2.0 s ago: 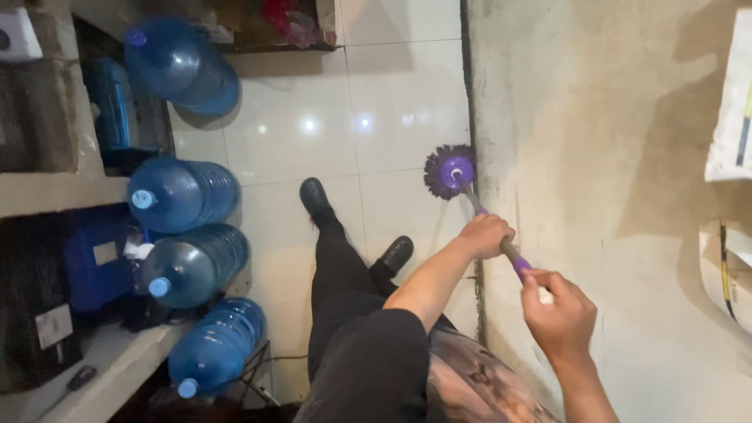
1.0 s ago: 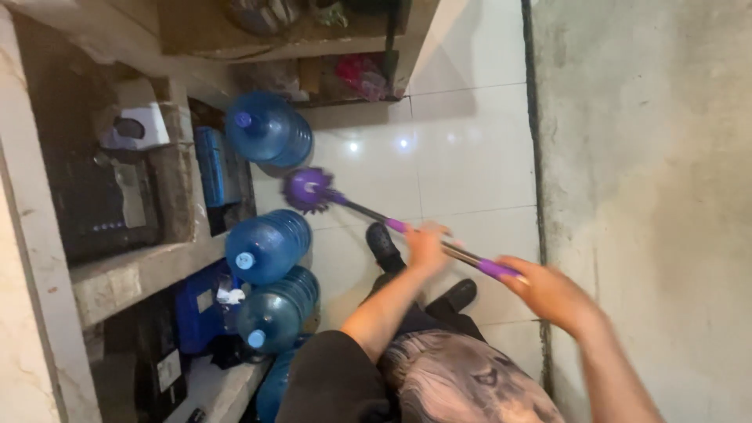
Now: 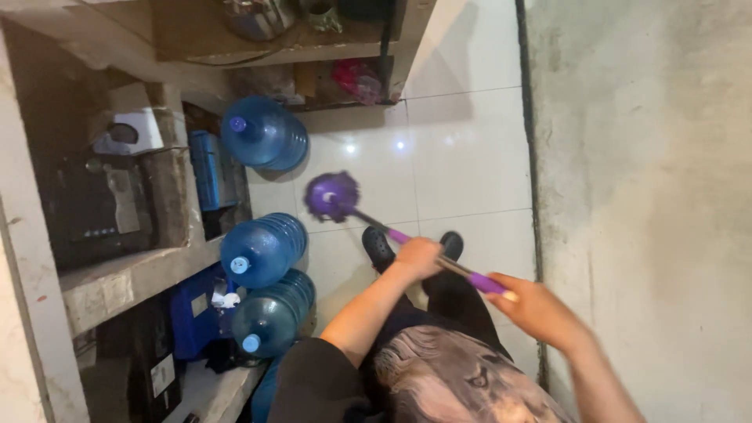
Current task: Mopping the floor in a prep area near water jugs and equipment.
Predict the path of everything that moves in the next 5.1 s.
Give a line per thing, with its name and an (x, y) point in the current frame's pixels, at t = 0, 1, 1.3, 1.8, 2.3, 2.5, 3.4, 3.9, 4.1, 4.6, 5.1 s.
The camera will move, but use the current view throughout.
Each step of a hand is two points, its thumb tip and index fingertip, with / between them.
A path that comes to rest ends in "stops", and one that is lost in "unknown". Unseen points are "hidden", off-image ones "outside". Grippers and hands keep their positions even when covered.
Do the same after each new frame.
purple spin mop: (391, 233) (562, 157) (551, 154) (466, 176) (478, 185) (453, 191) (373, 214) (473, 208) (476, 206) (390, 197) (311, 218)
left hand: (444, 267)/(435, 258) (595, 200)/(582, 189) (596, 194)/(577, 180) (510, 194)/(486, 182) (532, 205)/(517, 188) (510, 218)/(500, 211) (445, 238)/(434, 214) (511, 258)/(509, 227) (496, 256)/(485, 239) (448, 241)/(434, 230) (366, 227)/(354, 218)
right hand: (492, 297)/(490, 278) (661, 219)/(639, 212) (689, 201)/(664, 199) (594, 202)/(572, 202) (611, 213)/(593, 210) (555, 225)/(544, 224) (463, 251)/(462, 244) (501, 287)/(502, 269) (480, 285)/(486, 270) (476, 268)/(463, 262) (387, 233)/(378, 230)

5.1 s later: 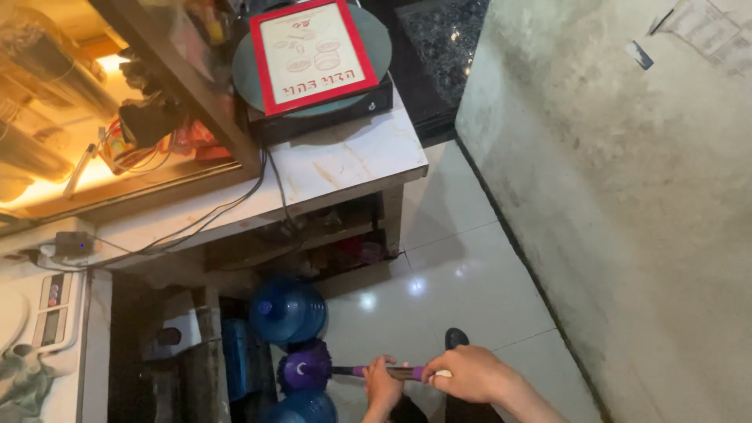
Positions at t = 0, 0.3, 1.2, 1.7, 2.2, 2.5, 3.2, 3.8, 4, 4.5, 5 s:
purple spin mop: (356, 371) (434, 329) (405, 343) outside outside outside outside outside outside outside outside
left hand: (407, 369)/(393, 361) (479, 330)/(464, 320) (462, 321)/(453, 321) (361, 382)/(358, 395) (357, 416)/(350, 422) (356, 405)/(347, 413) outside outside outside outside outside
right hand: (438, 379)/(428, 376) (521, 343)/(508, 334) (488, 371)/(480, 353) outside outside outside outside outside (297, 397)/(276, 400) outside outside

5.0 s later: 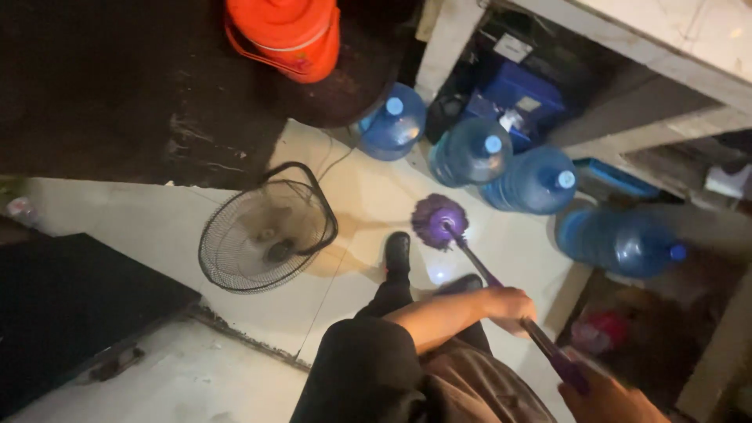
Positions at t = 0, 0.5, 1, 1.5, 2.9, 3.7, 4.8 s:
purple spin mop: (490, 280) (415, 246) (453, 280) (516, 325) (552, 387) (542, 291) outside
left hand: (531, 337)/(519, 330) (450, 288)/(438, 283) (471, 337)/(471, 327) (499, 378)/(497, 369) (485, 401)/(486, 389) (485, 312)/(499, 296) outside
right hand: (565, 386)/(575, 353) (484, 329)/(481, 312) (517, 386)/(516, 360) outside outside (512, 385)/(513, 382) outside

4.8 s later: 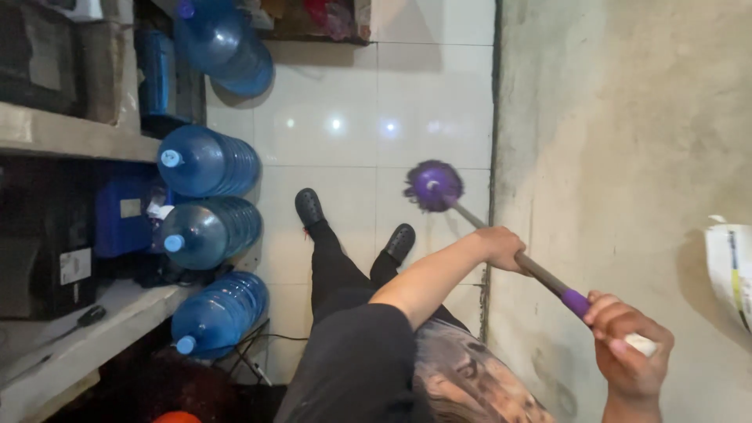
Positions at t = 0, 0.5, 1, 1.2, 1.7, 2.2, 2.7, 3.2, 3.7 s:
purple spin mop: (479, 226) (346, 225) (485, 245) (492, 240) (362, 166) (202, 68) (186, 80) (197, 94) (228, 114)
left hand: (529, 278)/(511, 259) (397, 245)/(378, 228) (510, 289)/(503, 275) (522, 297)/(514, 280) (391, 201)/(392, 196) (205, 57)/(203, 60) (173, 70)/(176, 84) (192, 98)/(196, 109) (201, 122)/(207, 126)
right hand: (613, 346)/(604, 344) (456, 286)/(453, 291) (555, 354)/(558, 357) (560, 356)/(565, 358) (432, 252)/(439, 254) (421, 201)/(427, 200) (448, 203)/(447, 204) (458, 201)/(457, 203) (474, 237)/(469, 235)

